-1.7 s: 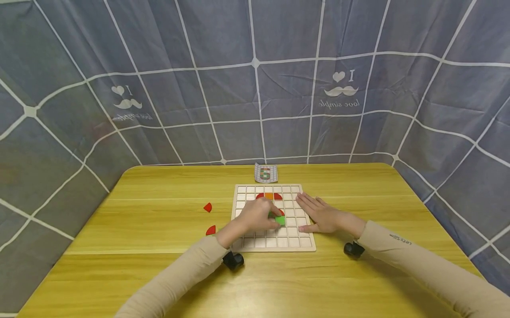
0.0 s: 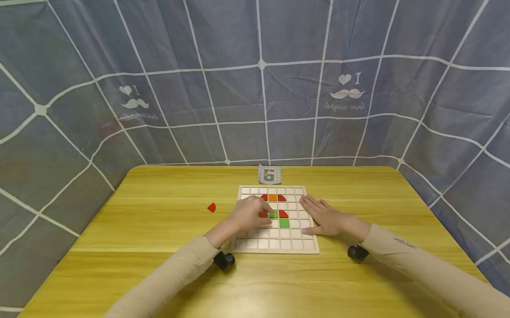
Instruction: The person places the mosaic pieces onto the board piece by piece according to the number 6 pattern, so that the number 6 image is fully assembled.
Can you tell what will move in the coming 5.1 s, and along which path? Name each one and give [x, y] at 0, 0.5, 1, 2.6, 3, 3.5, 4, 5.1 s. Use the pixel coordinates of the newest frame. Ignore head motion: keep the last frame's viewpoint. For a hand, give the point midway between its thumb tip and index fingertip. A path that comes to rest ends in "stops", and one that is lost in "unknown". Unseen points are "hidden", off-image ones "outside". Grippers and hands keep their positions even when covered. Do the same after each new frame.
red quarter-circle tile: [212, 208] [212, 208] [212, 208] [211, 207] [211, 207] [212, 207] [222, 207] [261, 215]
left hand: [270, 219] [245, 211] [221, 206] [209, 209] [209, 209] [211, 209] [221, 209] [260, 219]

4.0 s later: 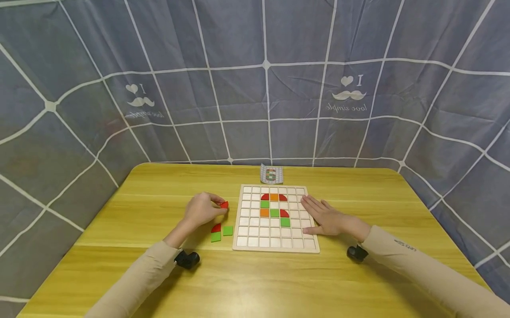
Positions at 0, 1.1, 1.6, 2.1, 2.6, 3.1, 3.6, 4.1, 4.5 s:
red quarter-circle tile: [225, 205] [263, 213] [276, 224] [284, 228] stops
left hand: [223, 207] [262, 218] [275, 227] [283, 231] stops

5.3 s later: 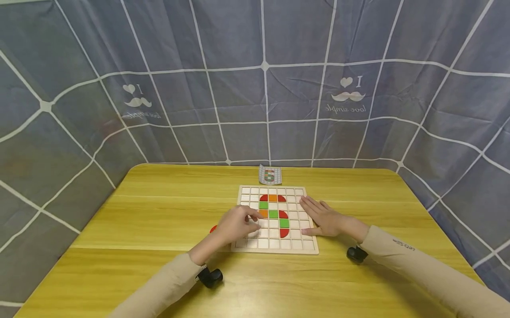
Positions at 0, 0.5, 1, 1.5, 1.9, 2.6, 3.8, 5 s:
green square tile: [226, 232] [226, 232] [226, 232] [227, 231] [226, 232] [227, 232] [241, 226] [274, 232]
left hand: [259, 223] [232, 221] [225, 231] [225, 233] [224, 234] [225, 235] [240, 229] [272, 234]

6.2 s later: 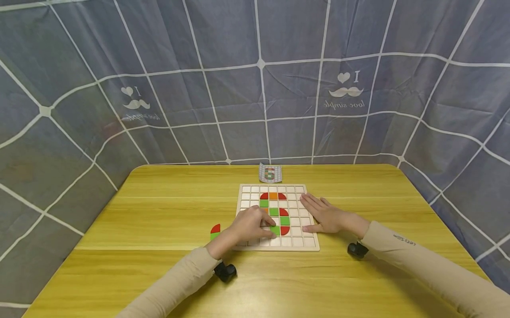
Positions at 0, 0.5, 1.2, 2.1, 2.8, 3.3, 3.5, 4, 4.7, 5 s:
left hand: [273, 232] [264, 229] [232, 221] [219, 226] [211, 224] [212, 228] [212, 229] [208, 231] stops

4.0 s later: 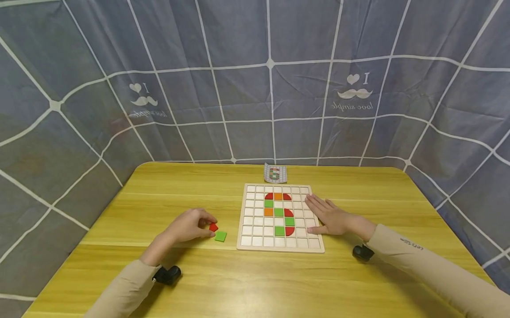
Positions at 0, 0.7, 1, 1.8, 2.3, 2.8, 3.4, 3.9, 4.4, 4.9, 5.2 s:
red quarter-circle tile: [214, 227] [213, 230] [213, 228] [215, 226] [225, 227] [245, 225] [263, 227] [269, 229] stops
left hand: [213, 230] [210, 231] [213, 231] [215, 230] [225, 229] [246, 228] [263, 230] [269, 231] stops

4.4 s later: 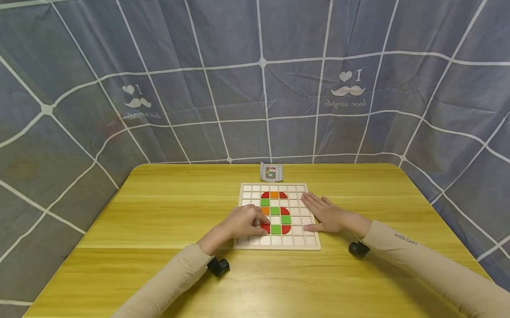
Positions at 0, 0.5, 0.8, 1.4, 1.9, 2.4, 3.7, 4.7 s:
left hand: [266, 230] [265, 230] [265, 231] [264, 230] [263, 230] [263, 230] [224, 231] [216, 240]

